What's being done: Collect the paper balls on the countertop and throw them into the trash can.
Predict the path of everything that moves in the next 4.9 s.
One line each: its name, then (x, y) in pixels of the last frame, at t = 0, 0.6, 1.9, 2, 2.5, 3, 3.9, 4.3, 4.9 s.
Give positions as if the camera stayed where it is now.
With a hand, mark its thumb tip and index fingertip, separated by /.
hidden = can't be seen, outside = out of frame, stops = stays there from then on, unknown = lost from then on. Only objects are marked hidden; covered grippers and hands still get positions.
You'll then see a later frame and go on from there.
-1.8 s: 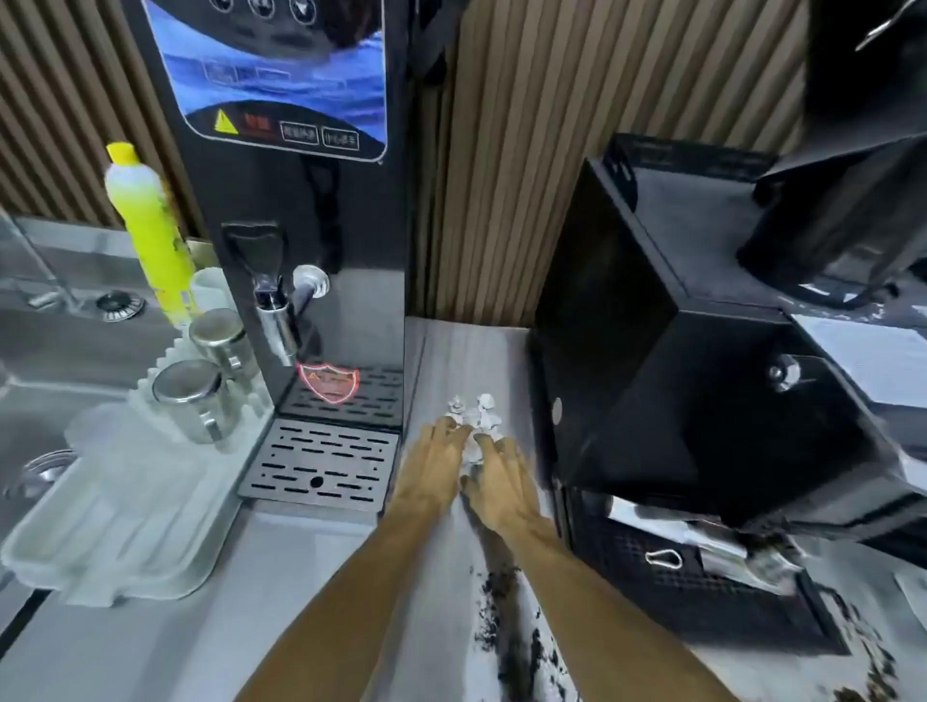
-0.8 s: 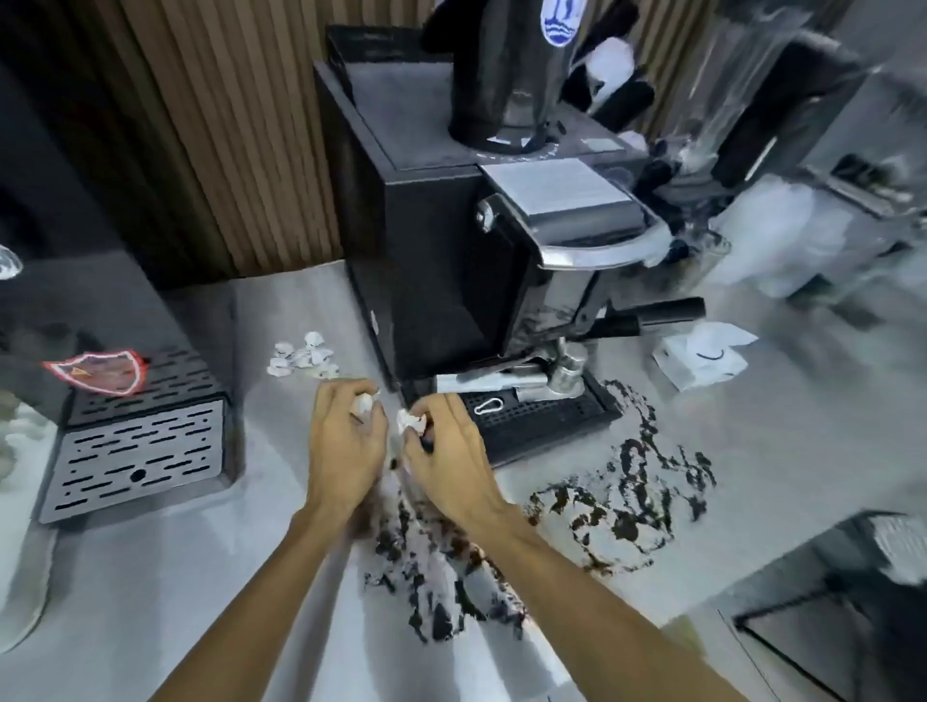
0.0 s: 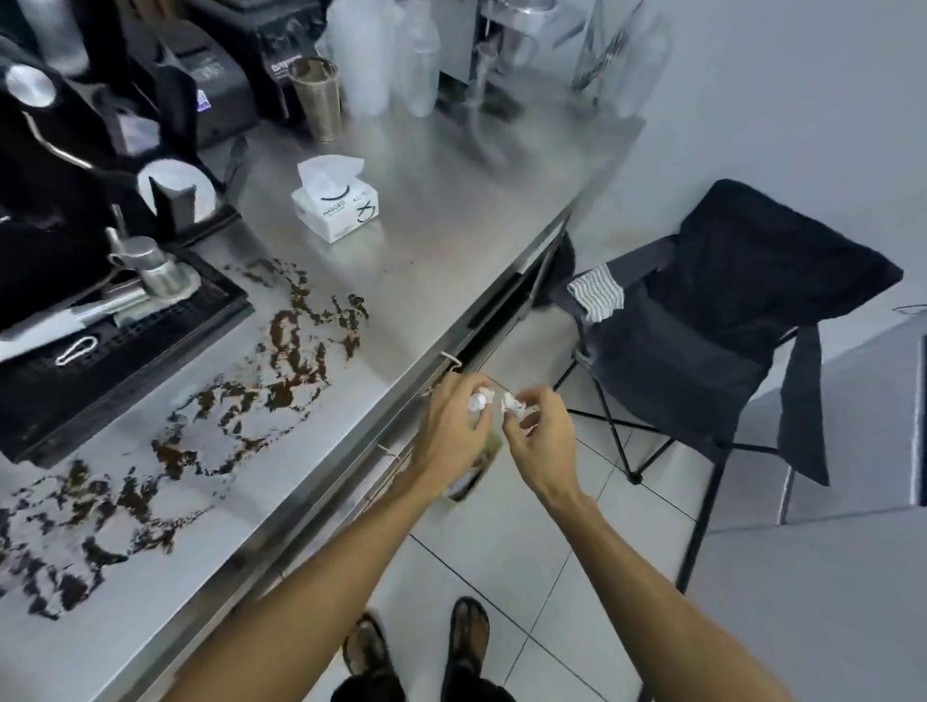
crumpled white paper ball: (479, 401) (448, 456) hidden hidden hidden hidden hidden hidden hidden
crumpled white paper ball: (516, 408) (471, 452) hidden hidden hidden hidden hidden hidden hidden
crumpled white paper ball: outside outside outside outside outside outside outside (153, 355) (453, 418)
crumpled white paper ball: outside outside outside outside outside outside outside (210, 358) (488, 417)
left hand: (491, 404)/(490, 385) (450, 455)/(451, 446) (256, 372)/(272, 373) (132, 402)/(164, 401) outside outside outside (146, 367)/(140, 337) (456, 422)/(455, 407)
right hand: (508, 412)/(515, 401) (473, 457)/(477, 449) (279, 372)/(271, 368) (166, 398)/(158, 397) outside outside outside (185, 373)/(175, 359) (476, 421)/(484, 404)

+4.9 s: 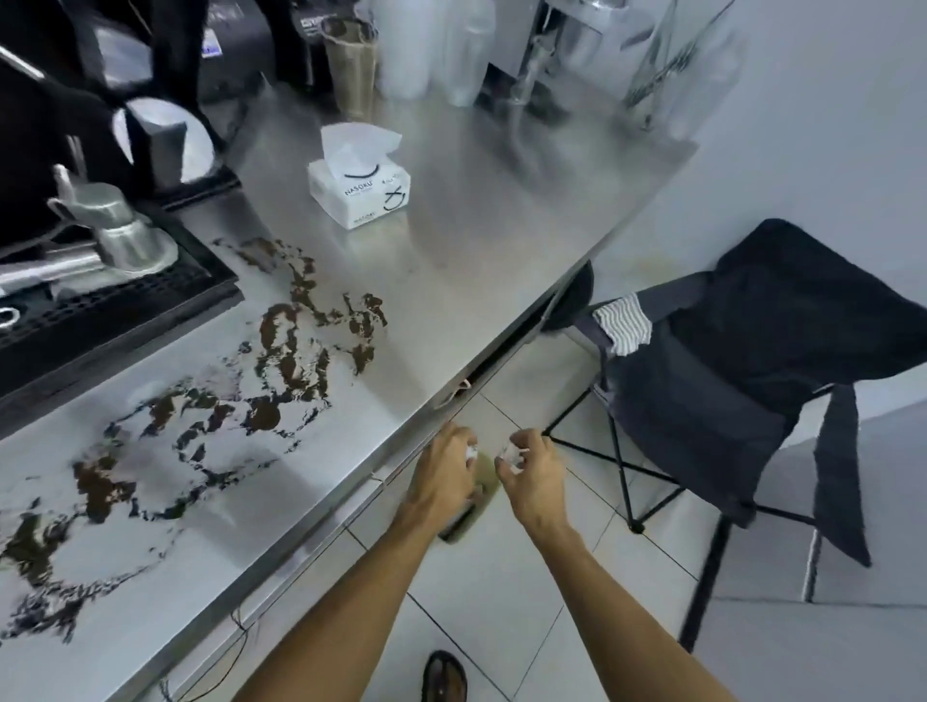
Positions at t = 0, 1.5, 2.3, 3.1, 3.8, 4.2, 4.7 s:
crumpled white paper ball: outside outside outside outside (111, 356) (490, 416) (453, 486)
crumpled white paper ball: outside outside outside outside (196, 335) (521, 406) (481, 483)
left hand: (475, 461)/(476, 442) (314, 237)/(327, 244) outside outside (152, 363)/(86, 307) (502, 428)/(494, 393) (458, 494)/(458, 470)
right hand: (499, 462)/(510, 442) (351, 221)/(352, 225) outside outside (179, 356)/(190, 320) (510, 414)/(521, 401) (476, 491)/(483, 481)

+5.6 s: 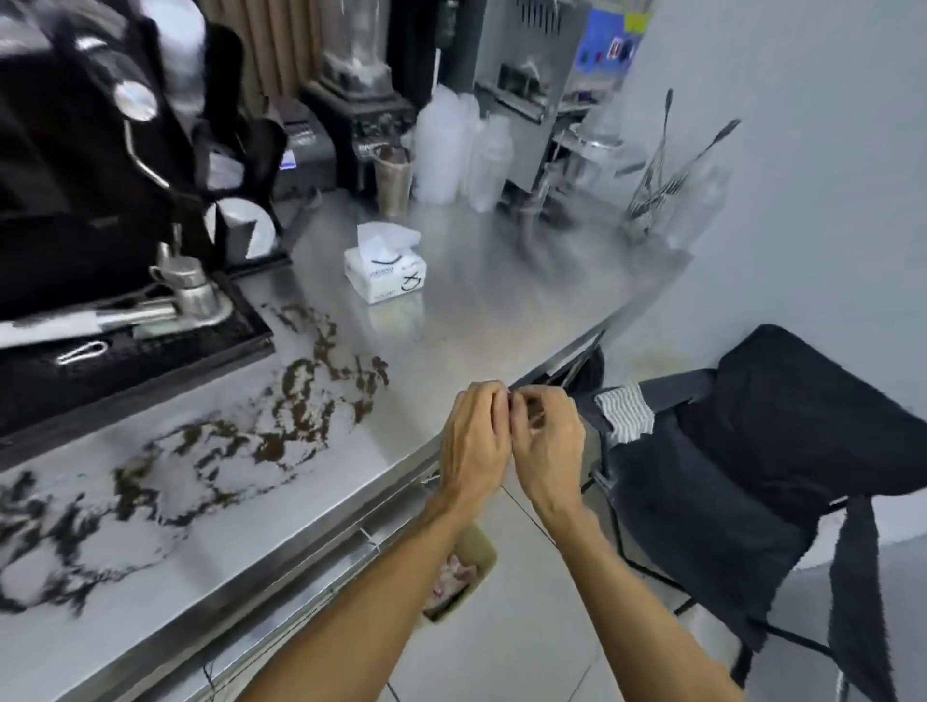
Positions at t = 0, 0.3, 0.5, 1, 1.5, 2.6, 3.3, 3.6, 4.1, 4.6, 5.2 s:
crumpled white paper ball: outside outside outside outside hidden outside (476, 502) hidden hidden hidden hidden
crumpled white paper ball: outside outside outside outside outside (62, 389) (508, 491) (491, 552) hidden hidden hidden
left hand: (503, 395)/(507, 402) (358, 315)/(374, 320) (139, 332)/(166, 334) outside outside outside (478, 513)/(481, 488) unknown
right hand: (519, 397)/(516, 398) (383, 315)/(382, 313) (180, 331)/(183, 326) outside outside (46, 397)/(29, 370) (501, 495)/(507, 477) (484, 554)/(488, 543) (484, 554)/(486, 542) (540, 466)/(537, 467) (481, 308)/(479, 304)

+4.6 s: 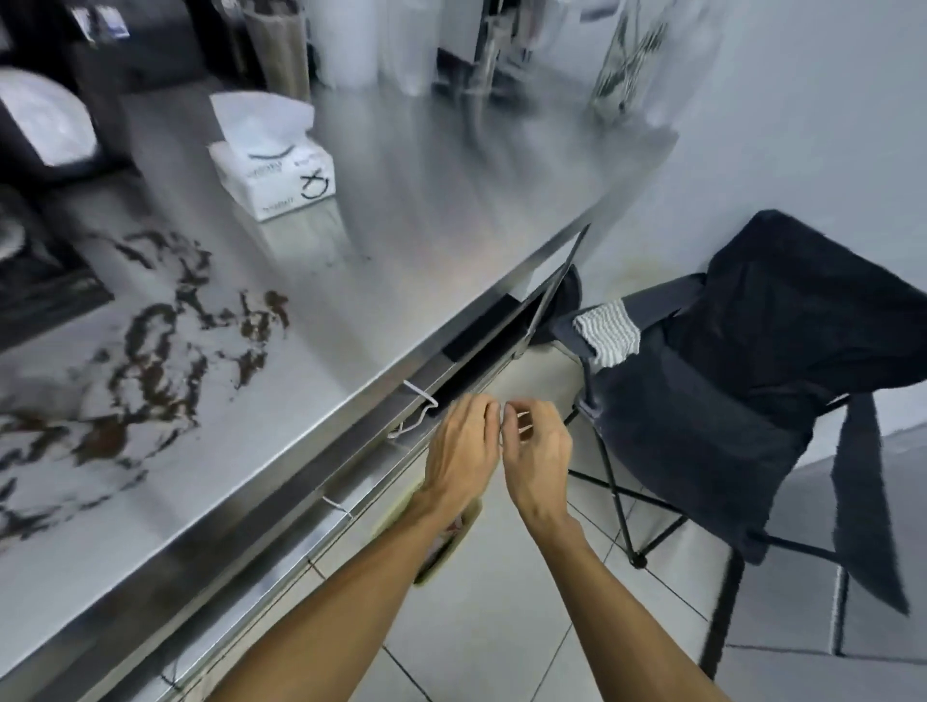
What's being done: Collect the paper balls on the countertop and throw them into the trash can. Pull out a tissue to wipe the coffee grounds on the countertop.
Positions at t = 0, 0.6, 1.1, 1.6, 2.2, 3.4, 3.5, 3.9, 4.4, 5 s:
white tissue sheet: (262, 119) (262, 119) (262, 119) (247, 79) outside (109, 229) (134, 228) (150, 196) (117, 194) (170, 245)
left hand: (496, 405)/(497, 414) (319, 173)/(324, 177) (267, 170)/(194, 123) (297, 183)/(244, 138) (288, 133)/(228, 85) outside/(28, 227) (43, 235)/(64, 218) (73, 201)/(96, 202) (91, 214)/(113, 211) (145, 280)/(140, 256)
right hand: (510, 408)/(507, 410) (387, 185)/(383, 179) (243, 75)/(263, 82) (247, 53)/(239, 49) outside (176, 214)/(145, 201) (198, 216)/(166, 208) (227, 189)/(207, 202) (186, 205)/(178, 206) (215, 255)/(208, 243)

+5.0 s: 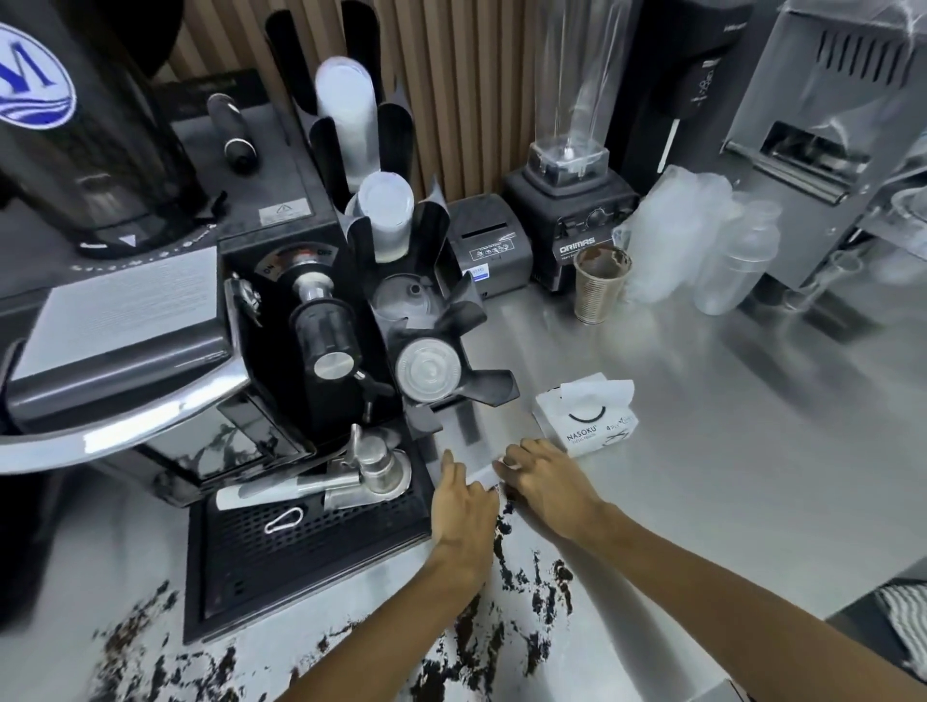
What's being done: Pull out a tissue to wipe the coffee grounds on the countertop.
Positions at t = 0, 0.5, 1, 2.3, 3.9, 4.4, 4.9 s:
white tissue sheet: (485, 475) (479, 461) (500, 494) (536, 489) (610, 521) (595, 563) (560, 516)
left hand: (470, 524)/(468, 492) (462, 506)/(462, 477) (475, 543)/(469, 529) (490, 490)/(501, 482) unknown
right hand: (515, 489)/(511, 476) (511, 479)/(508, 470) (532, 491)/(520, 488) (575, 498)/(572, 505) (672, 567)/(652, 542) (622, 616)/(623, 602) (595, 570)/(594, 557)

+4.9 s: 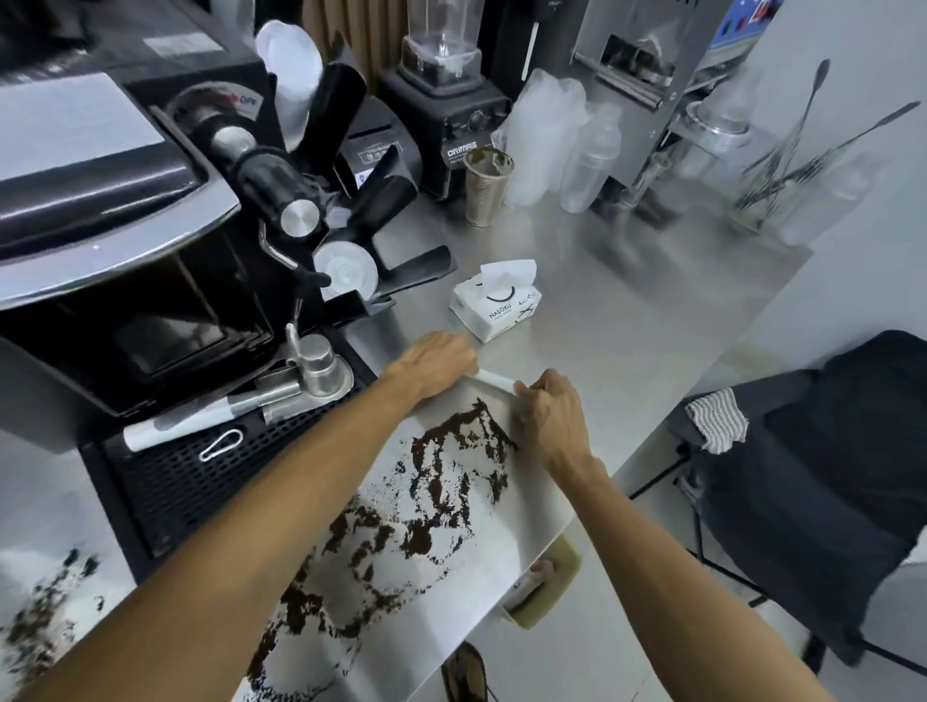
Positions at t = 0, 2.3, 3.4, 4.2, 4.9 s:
white tissue sheet: (495, 381) (469, 485) (463, 474) stops
left hand: (463, 366)/(462, 367) (435, 484)/(440, 484) (454, 489)/(451, 456) (461, 495)/(452, 473) (451, 488)/(444, 459)
right hand: (528, 417)/(526, 407) (491, 501)/(504, 487) (474, 494)/(470, 485) (469, 485)/(467, 467) (463, 495)/(466, 482)

